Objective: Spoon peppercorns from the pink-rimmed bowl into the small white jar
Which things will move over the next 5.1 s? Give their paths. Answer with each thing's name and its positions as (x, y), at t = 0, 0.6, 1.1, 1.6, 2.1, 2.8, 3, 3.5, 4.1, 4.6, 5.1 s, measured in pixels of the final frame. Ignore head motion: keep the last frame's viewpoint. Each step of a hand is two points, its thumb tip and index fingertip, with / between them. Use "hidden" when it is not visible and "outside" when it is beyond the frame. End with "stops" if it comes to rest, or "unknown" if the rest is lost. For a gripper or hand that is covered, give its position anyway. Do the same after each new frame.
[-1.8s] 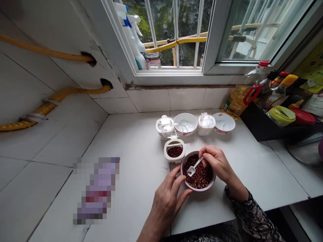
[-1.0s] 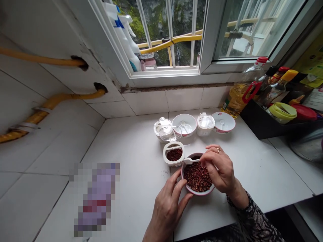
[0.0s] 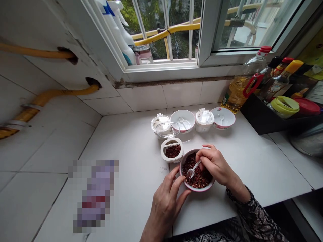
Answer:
small white plastic spoon: (194, 168) (191, 153) (194, 157) (195, 166) (195, 160) (189, 152) (193, 163) (195, 162) (182, 148) (192, 164) (195, 163)
right hand: (201, 157)/(197, 164) (203, 145)/(198, 147) (206, 154)/(199, 159) (202, 154)/(198, 161) (204, 148)/(201, 151) (203, 152)/(195, 155) (199, 158)/(195, 164) (204, 151)/(200, 155) (196, 150)/(188, 150) (199, 158)/(195, 163) (204, 152)/(200, 158)

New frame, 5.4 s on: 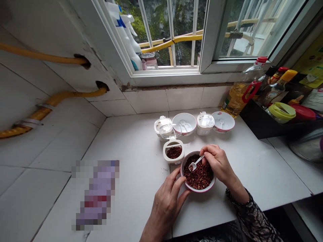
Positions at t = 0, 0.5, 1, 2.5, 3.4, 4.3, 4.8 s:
small white plastic spoon: (196, 163) (196, 162) (194, 167) (196, 168) (185, 152) (193, 169) (194, 171)
right hand: (205, 152)/(200, 158) (206, 151)/(201, 157) (202, 155)/(199, 161) (202, 158)/(198, 165) (200, 150)/(193, 152) (201, 158)/(197, 165) (201, 159)/(197, 166)

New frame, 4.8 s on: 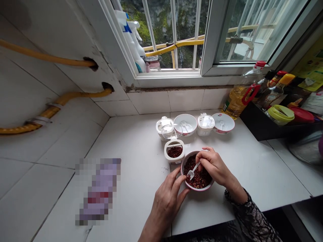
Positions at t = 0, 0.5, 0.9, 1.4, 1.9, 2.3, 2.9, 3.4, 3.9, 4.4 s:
small white plastic spoon: (194, 170) (196, 161) (184, 148) (194, 154) (194, 166) (195, 164) (192, 165) (193, 167) (193, 168) (195, 160)
right hand: (201, 159)/(197, 166) (204, 151)/(201, 154) (198, 149)/(193, 150) (207, 152)/(202, 151) (201, 157)/(199, 162) (200, 161)/(196, 164) (198, 158)/(190, 156) (199, 158)/(196, 158) (199, 158)/(196, 160) (204, 149)/(205, 150)

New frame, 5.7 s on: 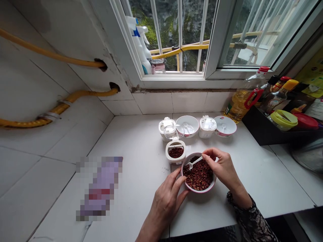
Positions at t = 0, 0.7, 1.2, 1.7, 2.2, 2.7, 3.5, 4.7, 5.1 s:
small white plastic spoon: (194, 163) (194, 152) (191, 151) (192, 169) (196, 161) (183, 152) (194, 166) (196, 164) (186, 150)
right hand: (203, 154)/(202, 157) (207, 145)/(207, 148) (206, 155)/(201, 152) (200, 160)/(198, 163) (205, 151)/(206, 155) (197, 157)/(190, 157) (205, 157)/(202, 160) (207, 155)/(206, 156) (201, 151)/(197, 150)

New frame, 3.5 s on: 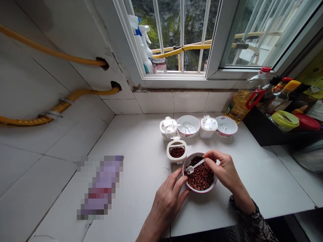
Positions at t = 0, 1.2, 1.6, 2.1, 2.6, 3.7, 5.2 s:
small white plastic spoon: (195, 166) (198, 164) (188, 149) (199, 159) (197, 167) (200, 166) (193, 166)
right hand: (206, 157)/(203, 160) (209, 155)/(207, 156) (203, 151)/(199, 149) (212, 155)/(210, 156) (207, 159)/(206, 162) (212, 158)/(210, 158) (199, 157)/(195, 160)

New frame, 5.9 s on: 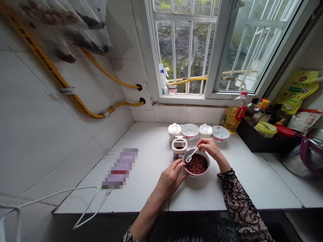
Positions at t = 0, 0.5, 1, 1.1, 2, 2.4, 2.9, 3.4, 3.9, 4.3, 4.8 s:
small white plastic spoon: (192, 155) (191, 140) (195, 149) (193, 151) (195, 155) (196, 155) (195, 149) (189, 142) (193, 158) (195, 155) (193, 159)
right hand: (199, 147)/(197, 147) (199, 137)/(197, 137) (202, 142)/(200, 143) (199, 145)/(197, 147) (202, 148)/(200, 148) (203, 148)/(201, 149) (203, 143)/(202, 143) (195, 141)/(193, 142) (199, 151)/(196, 152) (201, 147)/(200, 147) (199, 151)/(197, 151)

